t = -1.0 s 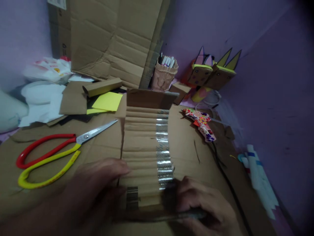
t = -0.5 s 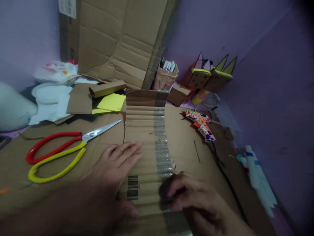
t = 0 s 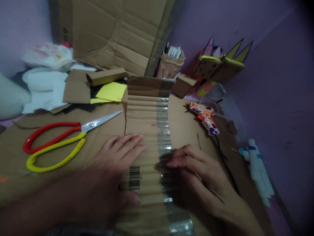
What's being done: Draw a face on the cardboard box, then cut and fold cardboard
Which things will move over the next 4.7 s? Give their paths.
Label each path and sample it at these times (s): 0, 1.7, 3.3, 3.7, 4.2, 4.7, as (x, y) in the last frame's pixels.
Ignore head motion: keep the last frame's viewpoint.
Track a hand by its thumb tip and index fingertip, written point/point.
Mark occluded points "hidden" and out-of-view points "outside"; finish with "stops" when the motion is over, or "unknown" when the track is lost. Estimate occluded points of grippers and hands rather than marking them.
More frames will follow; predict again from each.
creased cardboard strip with tape: (149, 154) (150, 146) hidden hidden hidden (154, 138)
left hand: (139, 192)/(145, 147) (117, 188)/(137, 173) unknown
right hand: (183, 171)/(166, 171) (177, 208)/(166, 191) unknown

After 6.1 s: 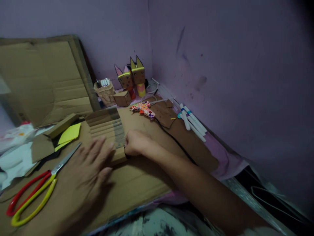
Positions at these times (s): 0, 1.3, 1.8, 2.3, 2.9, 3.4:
creased cardboard strip with tape: (107, 136) (103, 151) (108, 155) (109, 154) stops
left hand: (105, 168)/(109, 147) (82, 173)/(90, 165) unknown
right hand: (128, 153)/(127, 149) (131, 161)/(123, 168) (126, 162)/(122, 170) (129, 165)/(124, 172) (135, 168)/(125, 174) (136, 169)/(126, 174)

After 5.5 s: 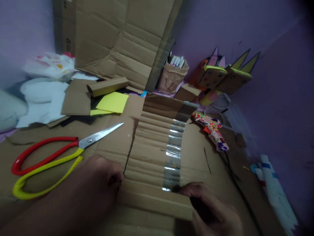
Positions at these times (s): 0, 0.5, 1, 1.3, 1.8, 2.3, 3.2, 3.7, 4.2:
creased cardboard strip with tape: (157, 161) (156, 158) (171, 145) (217, 138) (178, 153) (160, 155) (200, 150) (216, 148) (194, 166)
left hand: (110, 186)/(112, 198) (117, 181)/(117, 185) (125, 191)/(126, 188) (118, 157)/(131, 171) (129, 207)/(134, 196) (128, 198)/(130, 187) (138, 182)/(142, 185) (134, 194)/(142, 186) outside/(149, 207)

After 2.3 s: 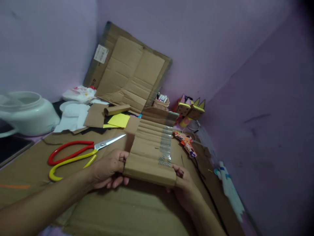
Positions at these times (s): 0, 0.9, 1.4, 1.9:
creased cardboard strip with tape: (152, 149) (175, 151) (186, 151) (171, 157)
left hand: (133, 172)/(133, 170) (141, 158)/(140, 170) (139, 162)/(141, 169) (141, 190)/(144, 185)

